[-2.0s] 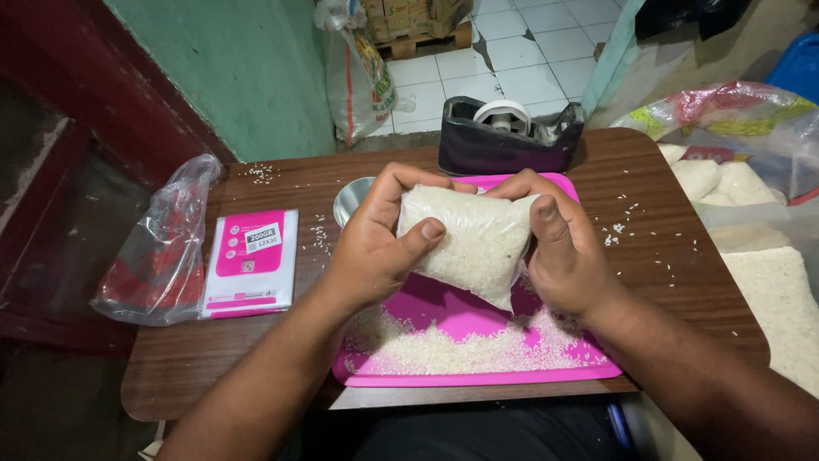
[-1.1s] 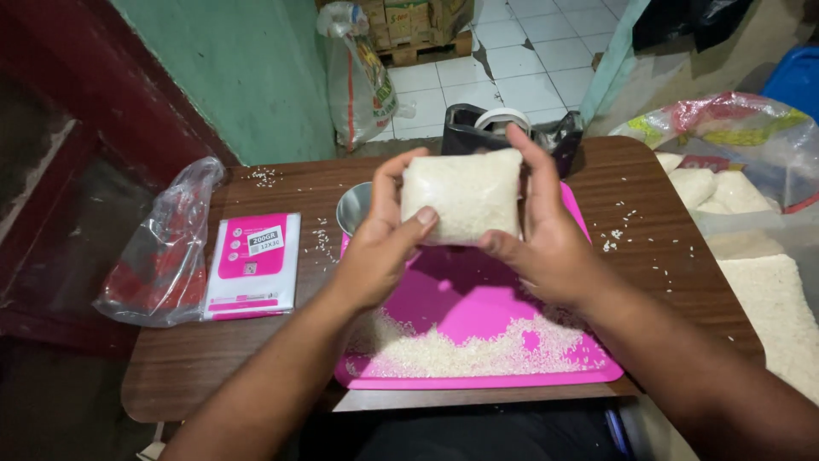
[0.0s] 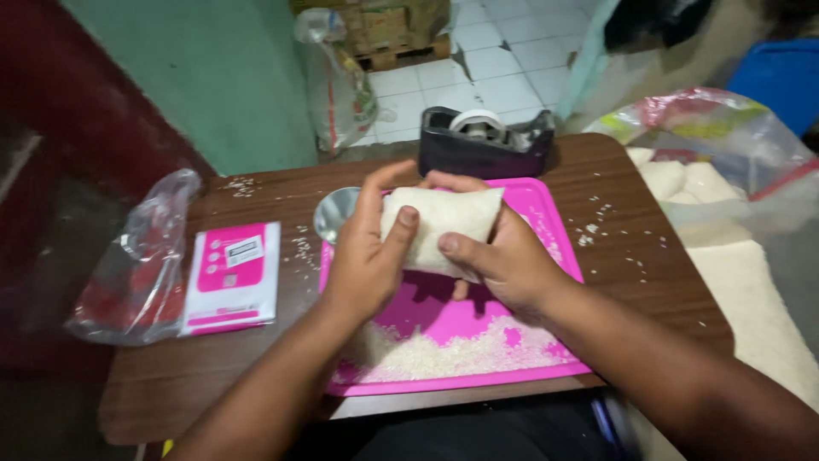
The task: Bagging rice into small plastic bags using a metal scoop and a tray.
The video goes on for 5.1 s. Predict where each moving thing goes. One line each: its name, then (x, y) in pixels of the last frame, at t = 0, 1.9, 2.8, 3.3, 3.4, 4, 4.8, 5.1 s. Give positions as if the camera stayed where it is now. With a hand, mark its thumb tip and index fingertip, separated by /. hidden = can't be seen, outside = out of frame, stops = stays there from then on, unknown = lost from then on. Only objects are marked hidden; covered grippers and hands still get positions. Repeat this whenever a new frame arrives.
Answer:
metal measuring cup: (340, 218) (340, 218) (340, 218) (340, 218) (340, 218) (348, 244) (457, 266) (463, 304)
left hand: (408, 206)/(408, 163) (452, 290)/(458, 279) (449, 327)/(459, 306) (389, 285)/(394, 257) (365, 273)/(358, 248) (365, 284)/(344, 192) (455, 307)/(452, 223) (448, 347)/(467, 253)
right hand: (436, 244)/(434, 178) (695, 162)/(685, 141) (721, 156)/(738, 151) (758, 65)/(741, 61) (716, 73)/(715, 69) (507, 196)/(498, 204) (497, 196)/(495, 199) (494, 198)/(494, 201)

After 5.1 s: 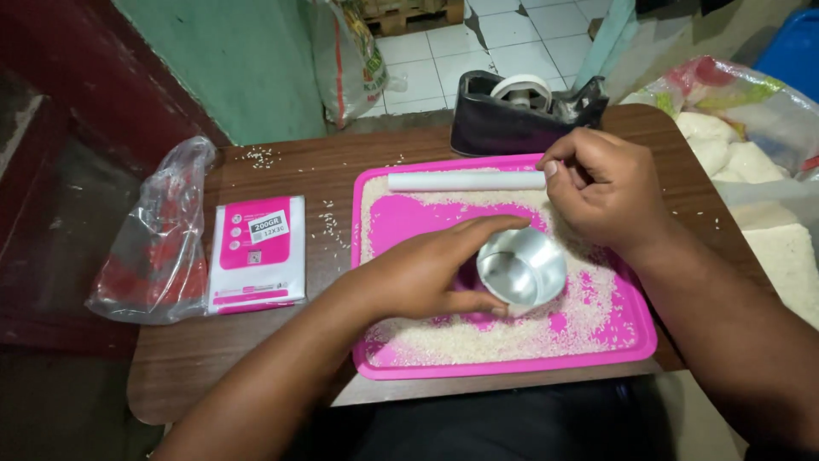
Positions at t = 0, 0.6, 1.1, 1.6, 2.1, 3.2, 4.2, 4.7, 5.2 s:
metal measuring cup: (521, 269) (413, 288) (519, 246) (503, 239) stops
pink plastic scoop: outside outside outside outside outside outside outside outside (555, 223)
left hand: (503, 312)/(524, 217) (391, 331)/(425, 253) (516, 290)/(513, 200) (495, 290)/(481, 179) (490, 282)/(478, 177) (485, 300)/(501, 216) (485, 304)/(498, 217) (492, 297)/(488, 201) (496, 292)/(488, 197)
right hand: (549, 161)/(547, 165) (627, 252)/(617, 214) outside outside (780, 448)/outside (780, 388)/(806, 348) outside (754, 318)/(785, 234) (618, 242)/(593, 183)

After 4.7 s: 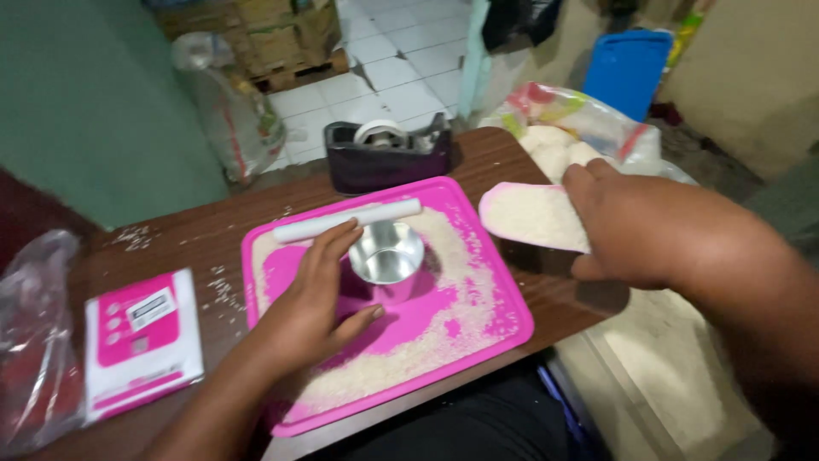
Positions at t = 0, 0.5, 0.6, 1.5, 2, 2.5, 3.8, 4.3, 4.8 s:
pink plastic scoop: (540, 216) (414, 236) (407, 237) (689, 308) (640, 311) (628, 252) (418, 231) (435, 218) (632, 223)
right hand: (580, 278)/(584, 208) (470, 242)/(441, 198) (463, 230)/(432, 197) (685, 346)/(697, 317) (653, 326)/(664, 319) (646, 293)/(659, 253) (469, 249)/(440, 195) (484, 208)/(434, 169) (662, 282)/(681, 225)

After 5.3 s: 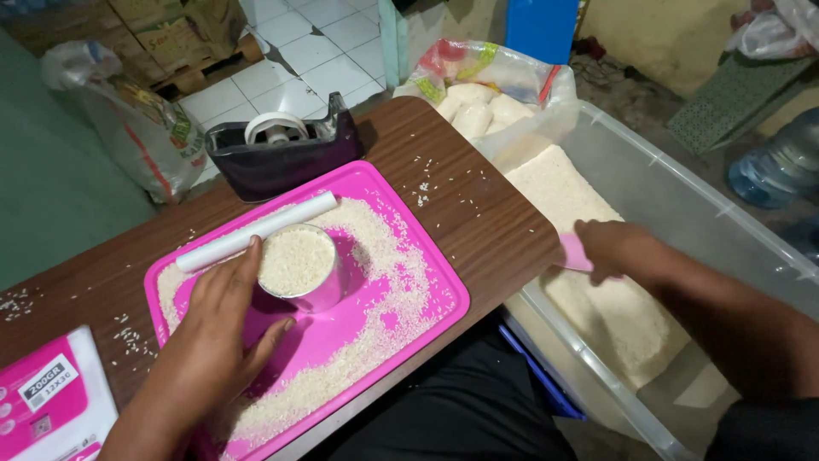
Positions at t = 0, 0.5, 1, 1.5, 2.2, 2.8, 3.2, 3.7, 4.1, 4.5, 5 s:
metal measuring cup: (299, 268) (299, 268) (299, 268) (299, 268) (299, 268) (299, 268) (294, 278) (274, 278) stops
pink plastic scoop: (575, 252) (586, 206) (473, 184) (329, 218) (348, 204) (383, 189) (570, 186) (585, 269) hidden hidden hidden
left hand: (292, 326)/(258, 238) (290, 329)/(259, 241) (292, 329)/(258, 242) (287, 327)/(250, 241) (290, 327)/(253, 239) (286, 325)/(256, 243) (288, 326)/(247, 252) (309, 334)/(236, 274) (291, 332)/(218, 237) (227, 294)/(193, 237) (197, 276)/(186, 241)
right hand: (597, 286)/(584, 243) (616, 247)/(619, 203) (527, 227)/(508, 161) (384, 201)/(338, 175) (407, 194)/(355, 155) (452, 231)/(412, 151) (599, 233)/(604, 182) (564, 203)/(559, 160) (322, 222)/(321, 205) (301, 222)/(300, 206) (318, 222)/(304, 198)

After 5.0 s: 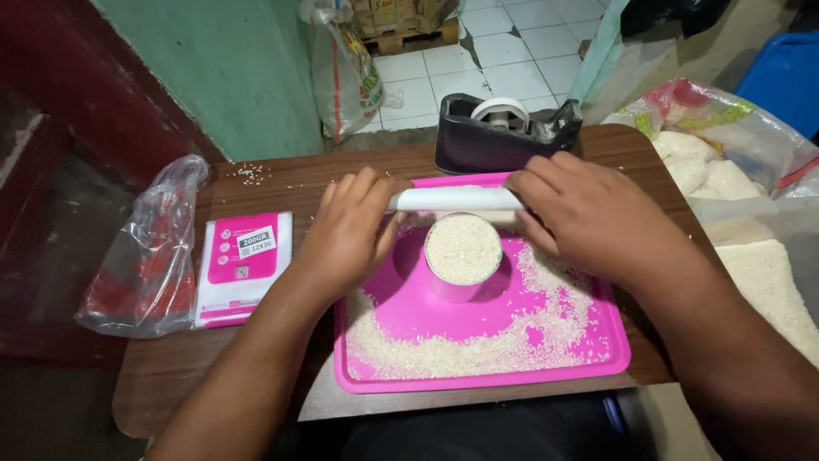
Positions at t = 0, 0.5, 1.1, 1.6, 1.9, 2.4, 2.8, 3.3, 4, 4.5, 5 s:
white leveling tube: (456, 199) (460, 214) (443, 235) (458, 243) (459, 247) (450, 253) (459, 286) (448, 266) (450, 200) (454, 196) (467, 201)
left hand: (400, 221)/(407, 189) (407, 230)/(396, 221) (388, 261)/(390, 248) (419, 288)/(407, 270) (415, 286)/(406, 270) (398, 280)/(393, 259) (389, 300)/(385, 283) (387, 300)/(388, 282) (395, 231)/(404, 195) (393, 213)/(406, 194) (437, 246)/(471, 207)
right hand: (520, 221)/(517, 194) (529, 241)/(526, 214) (529, 252)/(503, 217) (554, 225)/(508, 202) (544, 249)/(520, 215) (535, 265)/(525, 237) (547, 311)/(542, 291) (531, 277)/(526, 249) (541, 216)/(500, 179) (522, 199)/(498, 194) (518, 211)/(509, 193)

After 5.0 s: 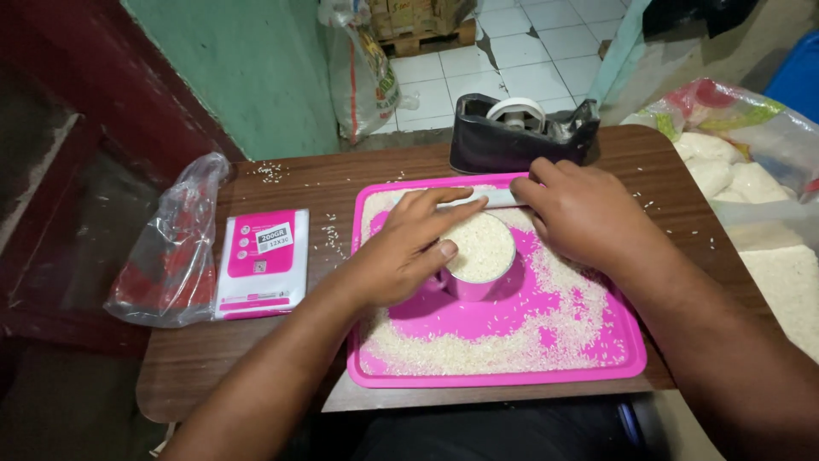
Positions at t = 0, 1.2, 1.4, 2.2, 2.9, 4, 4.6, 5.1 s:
empty clear plastic bag: hidden hidden hidden hidden (228, 240) (547, 304) (492, 312) (488, 302)
pink and white pack of plastic bags: (262, 262) (262, 262) (262, 262) (264, 252) (263, 234) (269, 257) stops
left hand: (448, 241)/(483, 204) (276, 321)/(271, 315) (273, 314)/(260, 322) (263, 308)/(257, 300) (202, 227)/(191, 221) (463, 446)/(435, 457) (475, 242)/(463, 242) (456, 223)/(453, 221)
right hand: (531, 209)/(522, 191) (530, 224)/(537, 224) (529, 228)/(542, 227) (530, 227)/(541, 223) (533, 224)/(540, 219) (566, 211)/(546, 208) (516, 236)/(517, 231) (518, 216)/(514, 211)

